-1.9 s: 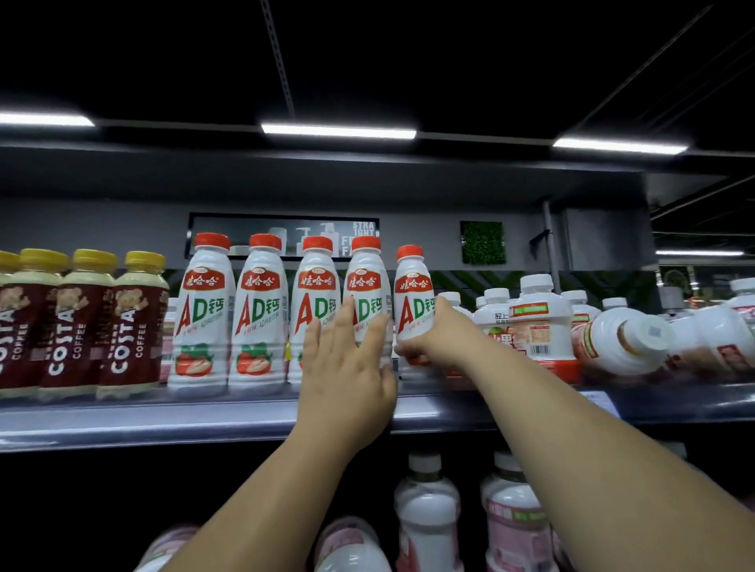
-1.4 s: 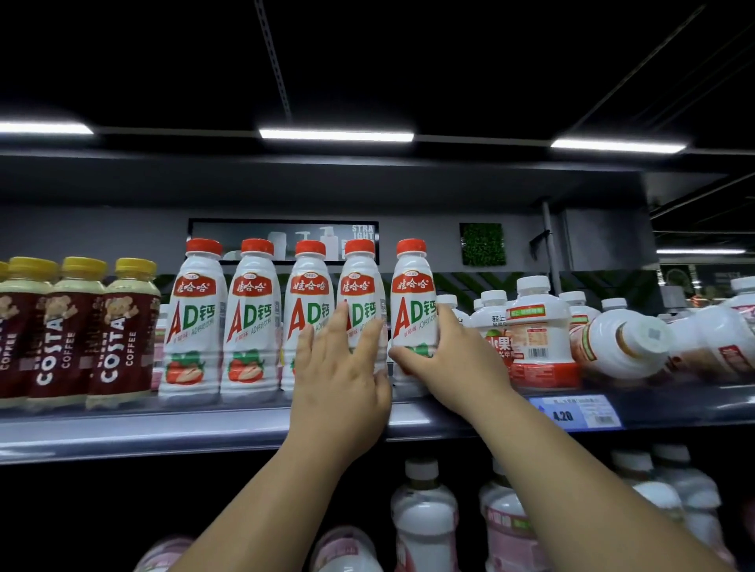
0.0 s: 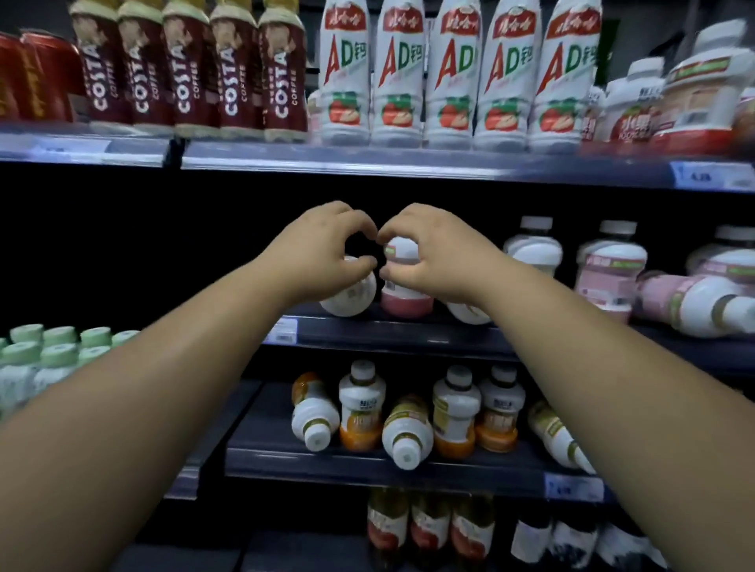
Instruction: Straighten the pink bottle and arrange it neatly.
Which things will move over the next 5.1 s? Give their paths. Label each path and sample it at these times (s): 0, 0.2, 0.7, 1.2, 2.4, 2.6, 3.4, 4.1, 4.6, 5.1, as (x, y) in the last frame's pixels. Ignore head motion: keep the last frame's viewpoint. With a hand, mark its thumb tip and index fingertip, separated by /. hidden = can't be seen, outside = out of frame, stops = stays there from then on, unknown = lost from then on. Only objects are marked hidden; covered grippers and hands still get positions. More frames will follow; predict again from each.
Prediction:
pink and white juice bottle: (348, 289) (348, 283) (331, 257) (304, 258) (298, 258) (299, 258) (279, 259) stops
pink and white juice bottle: (405, 274) (405, 274) (405, 274) (405, 274) (405, 274) (409, 260) (335, 262) (326, 260) stops
pink and white juice bottle: (468, 307) (468, 307) (468, 307) (468, 307) (468, 307) (468, 307) (468, 307) (468, 307) (468, 307) (481, 294)
left hand: (376, 262)/(374, 238) (359, 320)/(359, 271) (338, 262)/(341, 234) (301, 294)/(294, 229) (326, 277)/(284, 208) (323, 282)/(284, 211) (300, 284)/(260, 237) (293, 291)/(261, 237) (323, 278)/(284, 205) (488, 327)/(481, 261)
right hand: (378, 268)/(375, 241) (356, 290)/(359, 271) (336, 292)/(344, 238) (299, 264)/(327, 229) (371, 273)/(381, 226) (382, 271)/(432, 211) (305, 289)/(369, 238) (293, 298)/(352, 239) (327, 287)/(363, 221) (495, 296)/(504, 249)

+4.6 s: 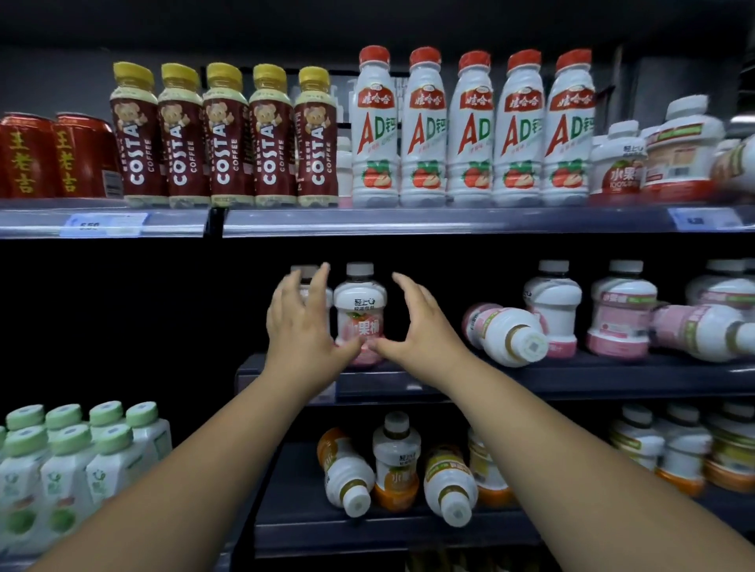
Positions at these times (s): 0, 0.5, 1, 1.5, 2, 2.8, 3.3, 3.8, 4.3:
pink and white juice bottle: (503, 333) (516, 337) (507, 311) (476, 313) (432, 314) (412, 314) stops
pink and white juice bottle: (552, 308) (552, 308) (552, 308) (552, 308) (552, 308) (552, 308) (552, 308) (518, 312) (498, 313)
pink and white juice bottle: (622, 309) (622, 309) (622, 309) (622, 309) (622, 309) (622, 309) (621, 309) (590, 311) (567, 313)
left hand: (363, 334)/(321, 265) (529, 370)/(510, 305) (530, 303)/(510, 279) (467, 314)/(444, 286) (399, 341)/(399, 302) (509, 338)/(500, 299) (588, 331)/(527, 288) (554, 334)/(490, 293) (536, 337)/(480, 301)
right hand: (368, 342)/(394, 274) (534, 339)/(534, 294) (520, 353)/(523, 288) (472, 331)/(487, 298) (428, 340)/(453, 289) (519, 324)/(537, 271) (604, 334)/(649, 275) (582, 337)/(629, 283) (559, 343)/(598, 291)

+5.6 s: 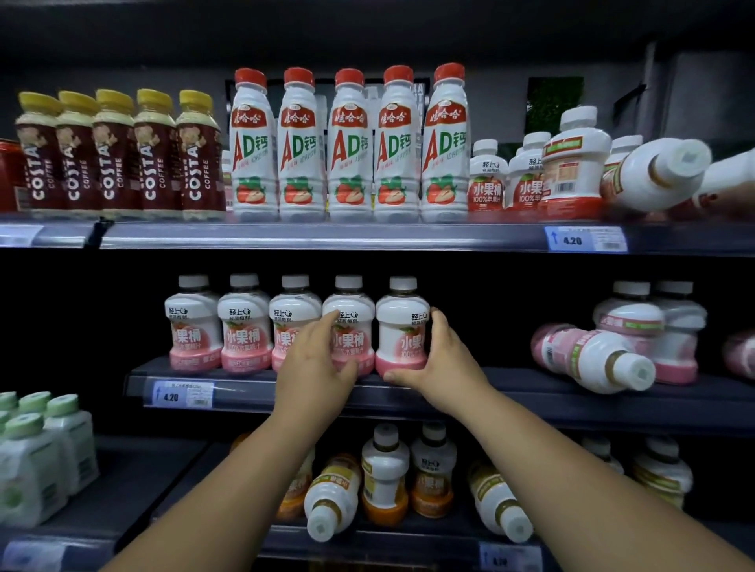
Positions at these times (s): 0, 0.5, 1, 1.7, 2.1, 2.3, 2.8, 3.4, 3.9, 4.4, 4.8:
pink and white juice bottle: (590, 357) (590, 357) (603, 358) (512, 330) (477, 332) (460, 331) stops
pink and white juice bottle: (629, 324) (629, 324) (629, 324) (629, 324) (629, 324) (629, 324) (629, 324) (629, 324) (611, 331) (605, 334) (590, 334)
left hand: (353, 358)/(335, 309) (531, 370)/(517, 311) (603, 401)/(590, 333) (509, 334)/(493, 299) (446, 358)/(455, 313) (410, 373)/(416, 319) (432, 381)/(444, 330) (643, 369)/(601, 301) (656, 355)/(579, 325) (648, 357)/(566, 301) (631, 366)/(562, 317)
right hand: (381, 376)/(429, 308) (539, 362)/(561, 295) (629, 385)/(619, 345) (517, 371)/(535, 316) (454, 364)/(495, 324) (446, 360)/(488, 317) (445, 369)/(486, 300) (674, 358)/(687, 314) (651, 364)/(699, 311) (656, 371)/(706, 306) (652, 374)/(691, 305)

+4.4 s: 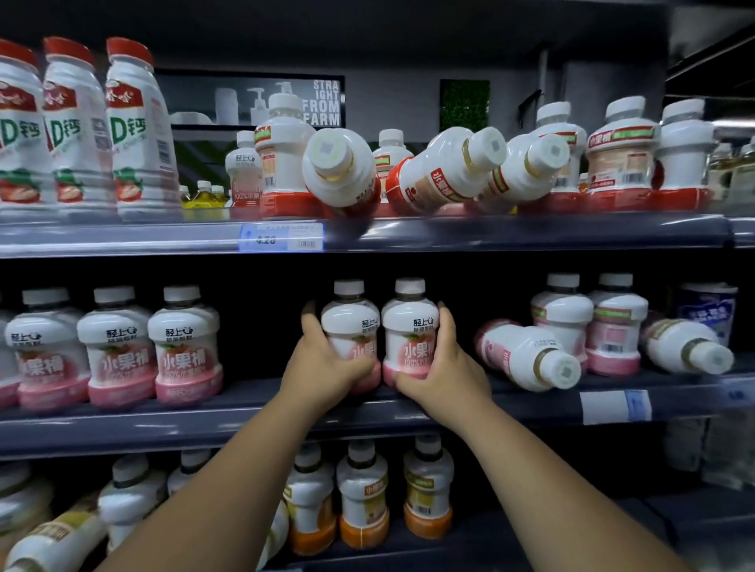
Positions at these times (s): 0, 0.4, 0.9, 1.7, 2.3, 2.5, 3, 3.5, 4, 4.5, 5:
pink and white juice bottle: (350, 335) (338, 336) (269, 341) (248, 342) stops
pink and white juice bottle: (410, 334) (399, 334) (328, 337) (310, 339) stops
pink and white juice bottle: (526, 355) (526, 355) (526, 355) (526, 355) (531, 355) (544, 360) (471, 332) (401, 336) (369, 335) (370, 335) (378, 335)
left hand: (377, 358)/(317, 303) (361, 368)/(314, 320) (282, 378)/(243, 307) (272, 375)/(267, 318) (550, 400)/(530, 322) (566, 399)/(554, 332) (502, 323)/(476, 288) (393, 354)/(383, 312) (348, 361)/(341, 309) (328, 376)/(328, 321) (408, 349)/(399, 289)
right hand: (386, 372)/(442, 301) (375, 376)/(429, 300) (302, 386)/(361, 306) (309, 384)/(358, 300) (547, 353)/(559, 313) (572, 368)/(581, 330) (492, 367)/(489, 302) (398, 368)/(421, 317) (353, 379)/(402, 299) (350, 376)/(388, 340) (426, 356)/(448, 295)

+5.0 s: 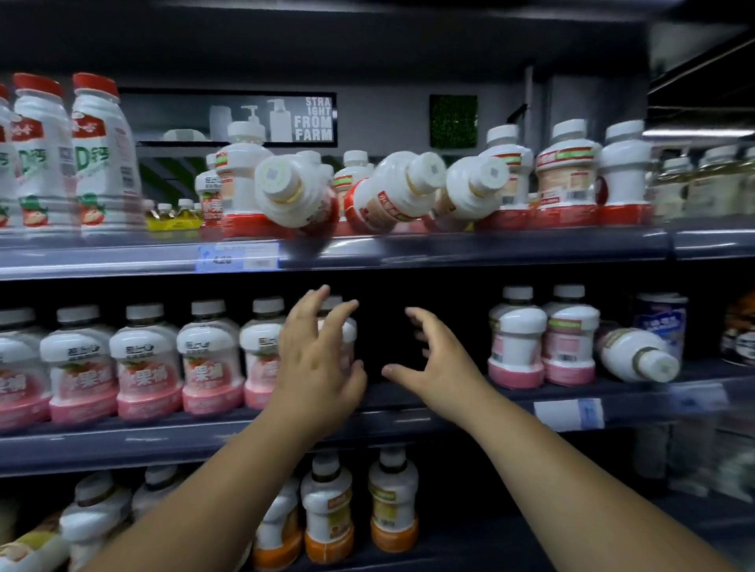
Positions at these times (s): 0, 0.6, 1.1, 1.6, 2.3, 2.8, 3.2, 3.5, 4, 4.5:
pink and white juice bottle: (517, 337) (522, 335) (451, 340) (414, 346) (412, 344) (410, 345) (400, 346) (388, 345) stops
pink and white juice bottle: (570, 335) (573, 334) (516, 340) (467, 342) (464, 344) (463, 343) (458, 344) (438, 344) stops
left hand: (358, 362)/(351, 305) (550, 362)/(497, 314) (481, 366)/(426, 338) (451, 374)/(394, 345) (446, 377)/(389, 336) (443, 377)/(378, 330) (434, 376)/(367, 337) (419, 377)/(351, 341) (411, 395)/(377, 345) (563, 399)/(538, 338)
right hand: (381, 369)/(404, 309) (556, 354)/(592, 300) (508, 374)/(539, 310) (452, 378)/(485, 316) (456, 378)/(476, 336) (455, 381)/(476, 337) (452, 381)/(471, 344) (431, 382)/(452, 350) (437, 392)/(470, 312) (594, 370)/(613, 313)

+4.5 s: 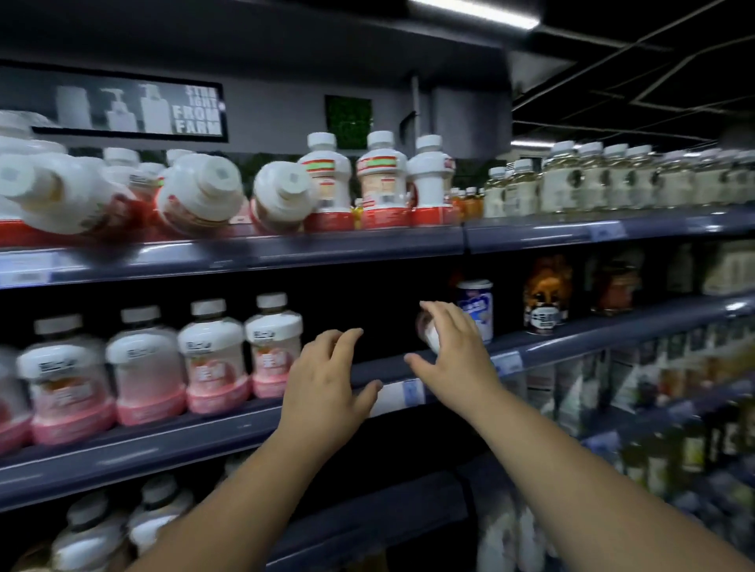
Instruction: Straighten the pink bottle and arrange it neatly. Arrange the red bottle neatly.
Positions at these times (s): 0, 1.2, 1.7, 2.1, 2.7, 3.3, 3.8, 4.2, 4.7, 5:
pink and white juice bottle: (433, 330) (395, 326) (336, 336) (324, 323) stops
red and white juice bottle: (14, 159) (14, 159) (14, 159) (14, 159) (14, 159) (14, 159) (12, 182) (6, 184) outside outside
red and white juice bottle: (65, 195) (65, 195) (65, 195) (65, 195) (65, 195) (65, 195) (59, 194) (35, 170) (70, 183) (60, 182)
left hand: (378, 382)/(356, 330) (398, 334)/(377, 322) (296, 375)/(278, 328) (287, 369)/(280, 314) (214, 301)/(206, 241) (25, 254)/(1, 184) (34, 199)/outside (9, 207)/outside (17, 216)/outside (15, 216)/outside
right hand: (407, 353)/(422, 302) (395, 354)/(397, 309) (327, 370)/(347, 311) (315, 353)/(329, 288) (219, 306)/(220, 254) (79, 267)/(68, 196) (62, 234)/(49, 140) outside/(47, 114) (40, 197)/(101, 123) (36, 206)/(79, 129)

